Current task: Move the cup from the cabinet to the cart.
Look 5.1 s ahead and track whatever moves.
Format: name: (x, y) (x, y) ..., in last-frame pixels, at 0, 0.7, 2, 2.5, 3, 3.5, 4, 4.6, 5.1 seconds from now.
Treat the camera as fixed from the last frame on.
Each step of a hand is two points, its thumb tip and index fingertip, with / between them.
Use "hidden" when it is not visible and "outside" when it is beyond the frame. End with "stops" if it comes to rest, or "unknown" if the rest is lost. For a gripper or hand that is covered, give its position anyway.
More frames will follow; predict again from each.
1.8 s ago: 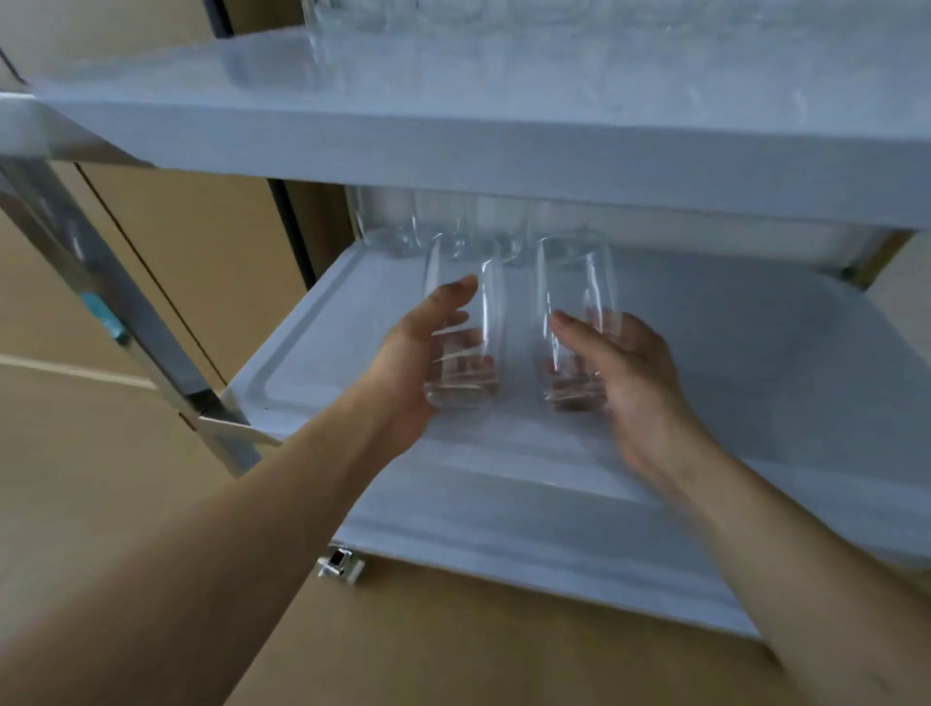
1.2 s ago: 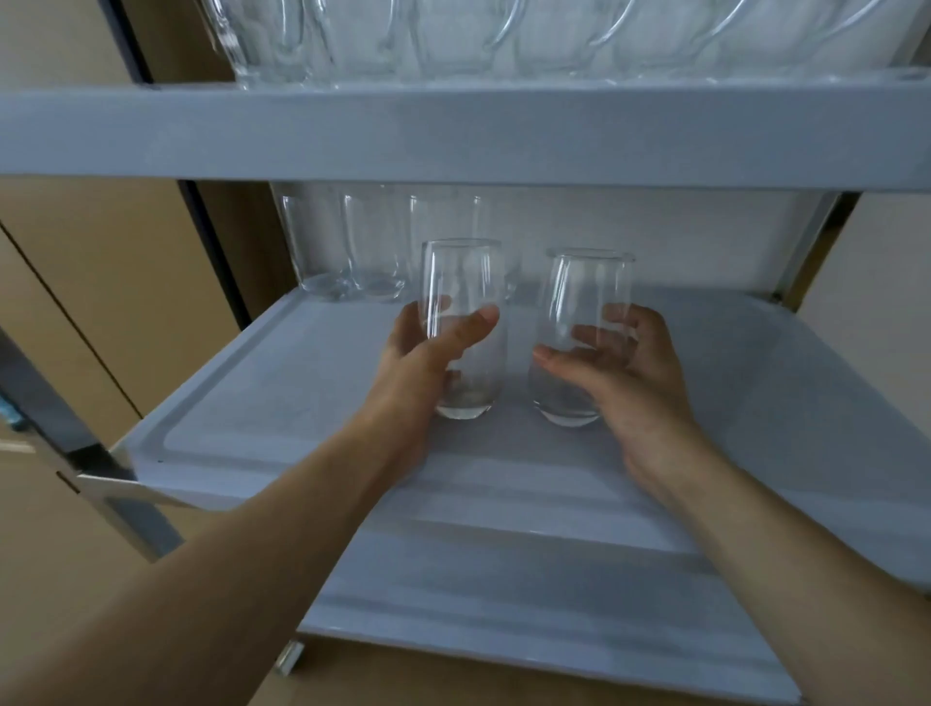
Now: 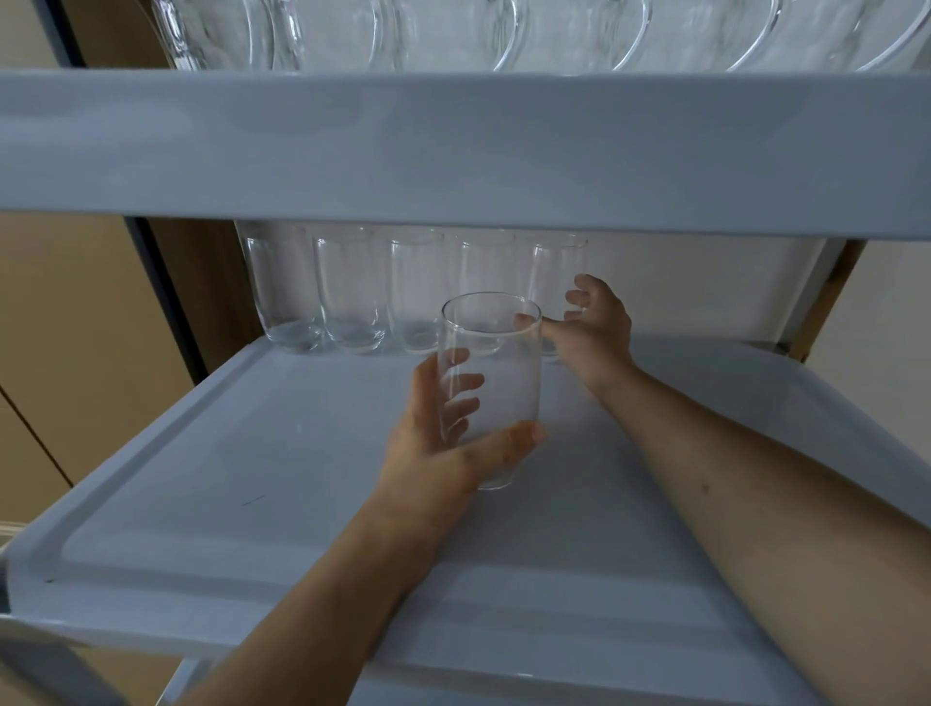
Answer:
tall clear glass tumbler: (490, 390) (518, 380) (621, 304) (627, 309) (627, 309) hidden hidden hidden hidden
left hand: (546, 444)/(484, 351) (576, 477)/(497, 345) (586, 488)/(543, 438) (584, 487)/(543, 440) (568, 465)/(535, 431) (557, 609)/(507, 534) unknown
right hand: (514, 311)/(574, 276) (568, 330)/(578, 302) (597, 278)/(642, 261) (606, 313)/(663, 293) (643, 483)/(684, 417) (645, 593)/(666, 498) unknown

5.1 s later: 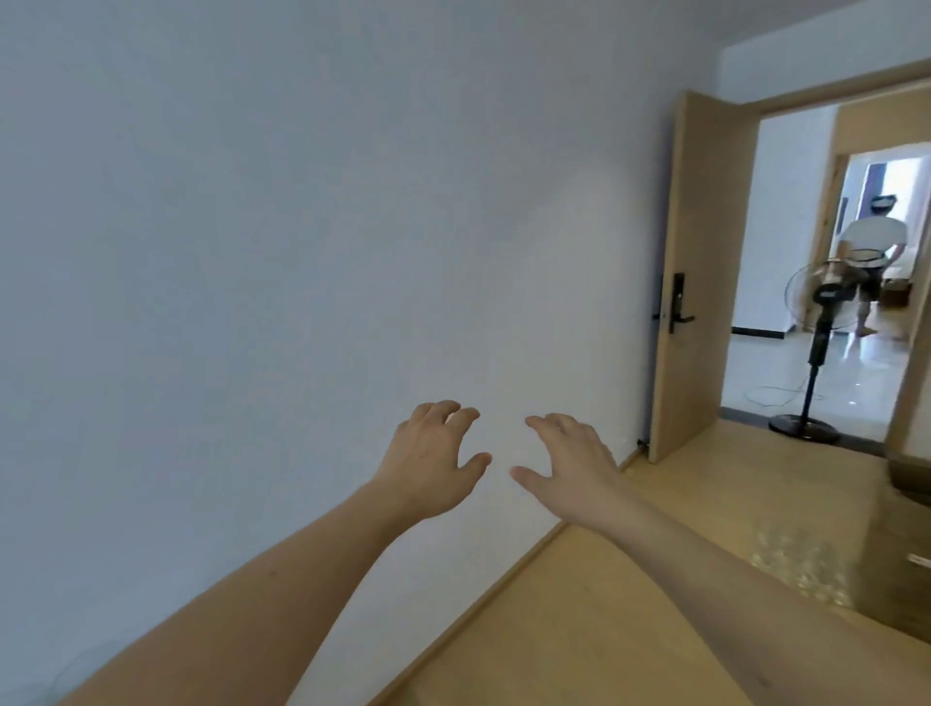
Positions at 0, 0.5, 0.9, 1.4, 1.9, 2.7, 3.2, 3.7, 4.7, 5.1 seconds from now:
left hand: (486, 449)/(472, 405) (625, 424)/(624, 391) (669, 403)/(678, 375) (769, 418)/(787, 395) outside outside outside outside outside outside
right hand: (511, 461)/(530, 412) (641, 441)/(660, 408) (683, 417)/(717, 394) (788, 428)/(833, 415) outside outside outside outside outside outside

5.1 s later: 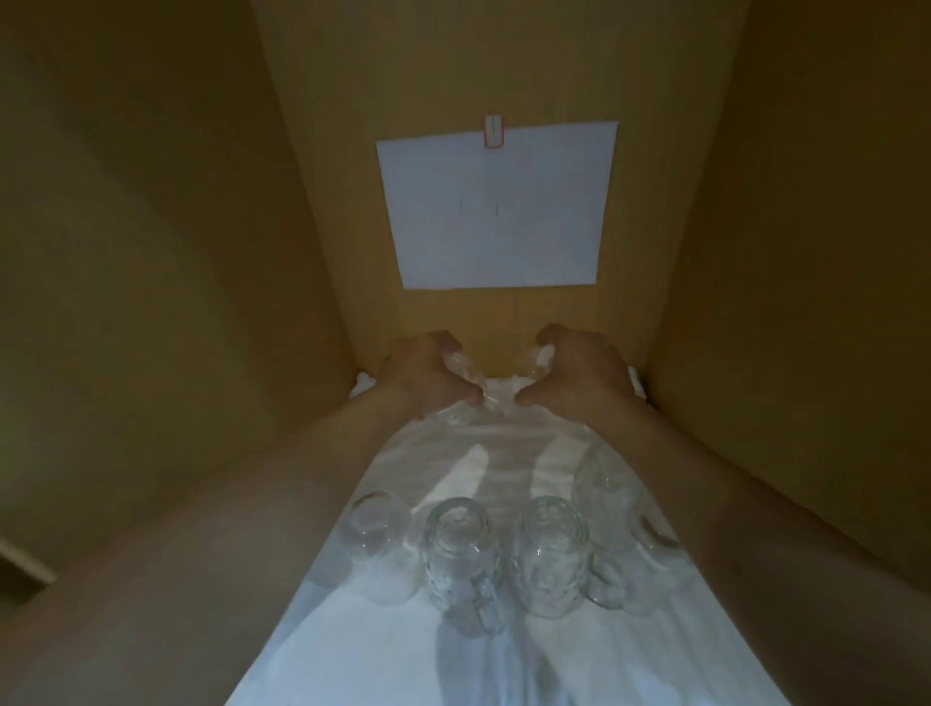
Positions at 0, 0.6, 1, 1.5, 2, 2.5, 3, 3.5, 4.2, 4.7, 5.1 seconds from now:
dimpled glass mug with handle: (455, 386) (389, 310) (420, 446) outside hidden hidden hidden hidden hidden hidden hidden
tall clear glass tumbler: (547, 378) (604, 338) (721, 528) hidden hidden hidden hidden hidden hidden hidden hidden
left hand: (491, 398)/(464, 351) (373, 311)/(384, 293) (347, 408)/(440, 407) outside unknown
right hand: (512, 402)/(536, 348) (562, 339)/(595, 344) (642, 587)/(752, 544) unknown

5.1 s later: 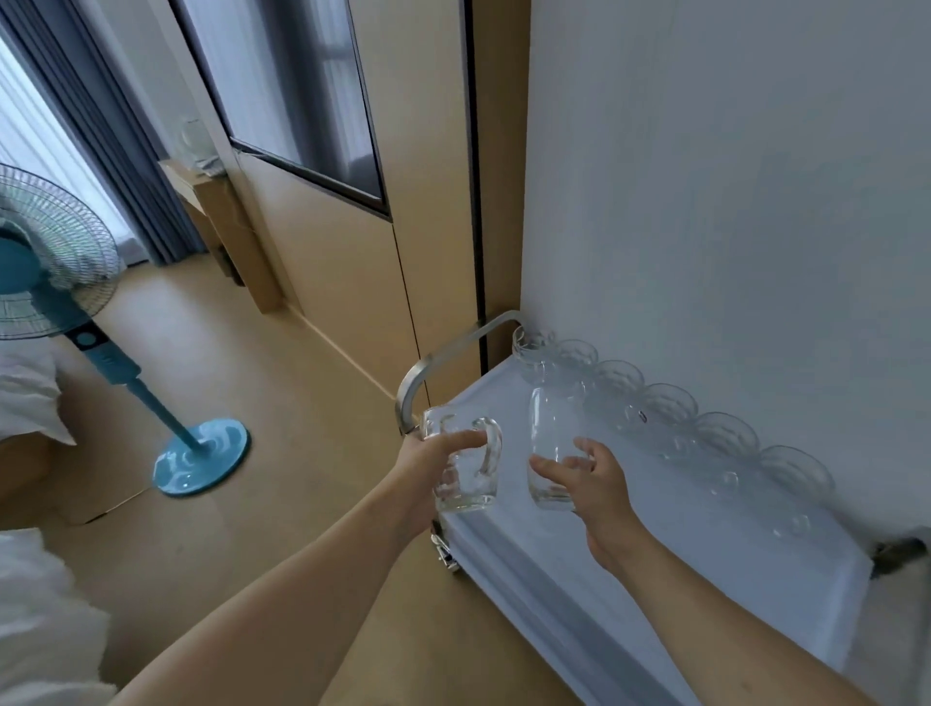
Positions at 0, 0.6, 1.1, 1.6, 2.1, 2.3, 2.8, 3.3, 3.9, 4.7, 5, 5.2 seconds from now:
dimpled glass mug with handle: (461, 460) (463, 425) (492, 394) (507, 380) (509, 379) (509, 383) (520, 374) stops
tall clear glass tumbler: (559, 445) (509, 392) (538, 359) (550, 364) (549, 373) (538, 372) (451, 376) (411, 459) (472, 642) (527, 613) (519, 618) (528, 612)
left hand: (487, 440)/(460, 435) (477, 401)/(450, 387) (502, 395)/(474, 354) (519, 383)/(491, 350) (526, 382)/(496, 345) (512, 391)/(491, 351) (465, 404)/(460, 367) (431, 462)/(442, 426) (445, 604)/(458, 549) (535, 593)/(542, 553) (545, 568)/(551, 537) (551, 560)/(554, 531)
right hand: (532, 456)/(571, 434) (501, 429)/(549, 415) (518, 408)/(559, 393) (527, 413)/(563, 394) (524, 418)/(561, 400) (516, 420)/(556, 405) (456, 436)/(496, 417) (424, 510)/(478, 503) (445, 654)/(517, 653) (535, 600)/(588, 602) (549, 585)/(600, 581) (553, 574)/(598, 571)

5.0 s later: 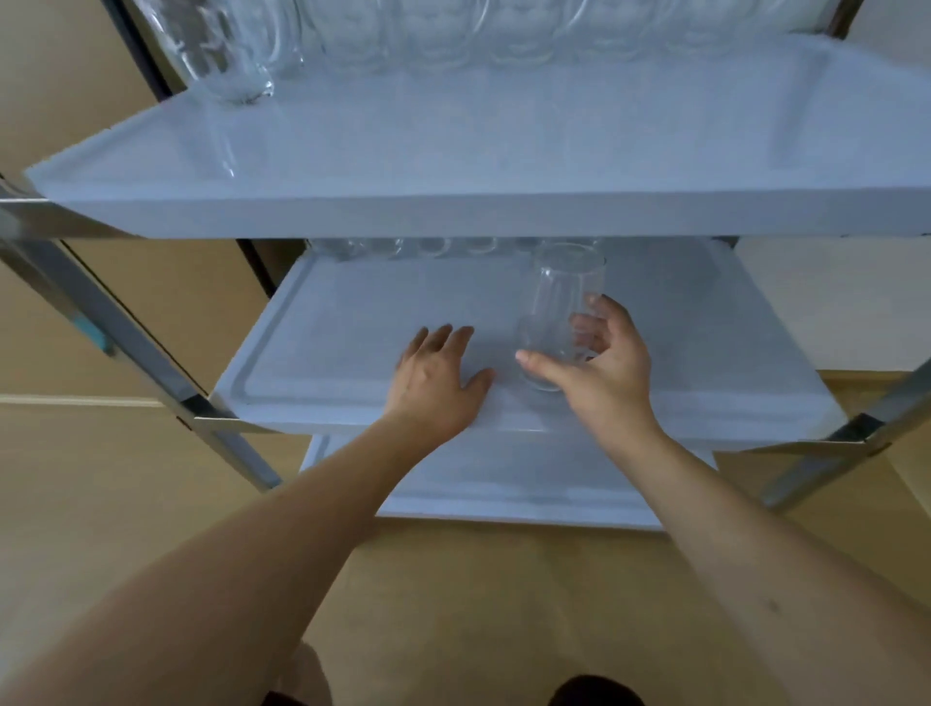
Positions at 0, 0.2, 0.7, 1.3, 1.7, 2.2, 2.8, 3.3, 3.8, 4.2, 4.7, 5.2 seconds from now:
tall clear glass tumbler: (560, 316) (552, 330) (634, 275) (648, 236) (644, 224) (646, 232) (646, 232) hidden hidden hidden hidden hidden
left hand: (485, 369)/(462, 329) (483, 358)/(461, 325) (565, 323)/(552, 301) (594, 330)/(576, 315) (591, 332)/(578, 307) (591, 330)/(578, 308) (590, 323)/(576, 296) (702, 386)/(651, 323) unknown
right hand: (518, 351)/(579, 298) (505, 354)/(563, 296) (575, 290)/(626, 251) (604, 241)/(666, 205) (610, 230)/(666, 198) (613, 250)/(686, 205) (660, 344)/(697, 299) (785, 380)/(836, 340) unknown

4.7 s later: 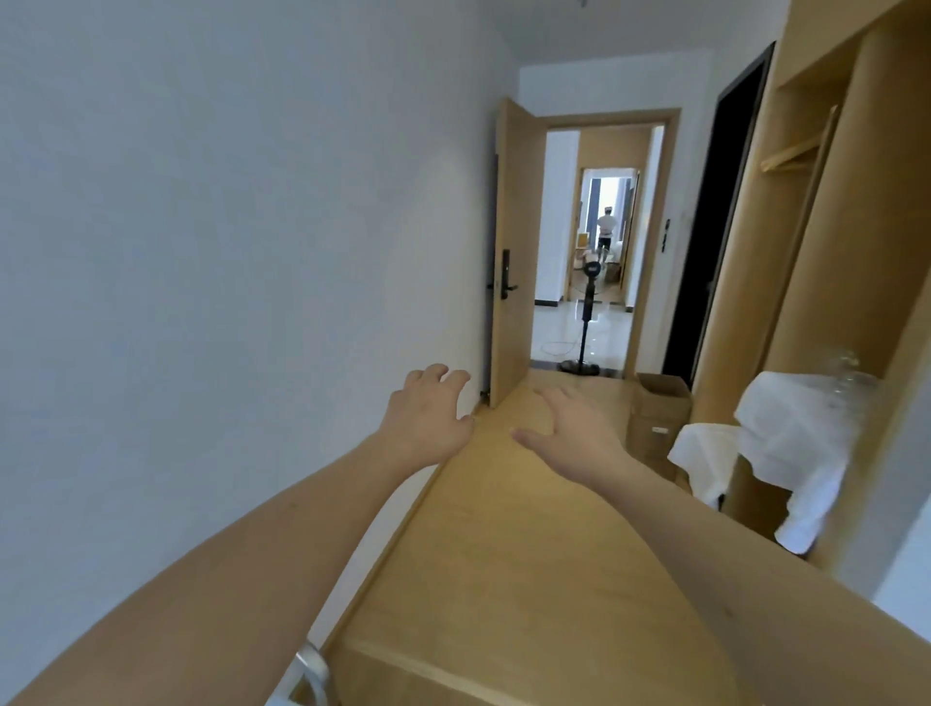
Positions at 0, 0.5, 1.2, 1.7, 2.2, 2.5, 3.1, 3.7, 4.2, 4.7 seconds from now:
left hand: (468, 414)/(461, 372) (546, 416)/(546, 376) (635, 374)/(634, 351) (646, 370)/(651, 351) (650, 344)/(656, 331) (674, 345)/(683, 333) (743, 348)/(753, 337) (806, 356)/(825, 347) (844, 355)/(873, 347) (892, 365)/(927, 359)
right hand: (512, 425)/(535, 386) (574, 432)/(604, 396) (646, 391)/(663, 371) (653, 383)/(674, 369) (655, 355)/(676, 349) (676, 355)/(700, 353) (750, 357)/(777, 353) (807, 363)/(844, 365) (849, 363)/(892, 367) (919, 395)/outside

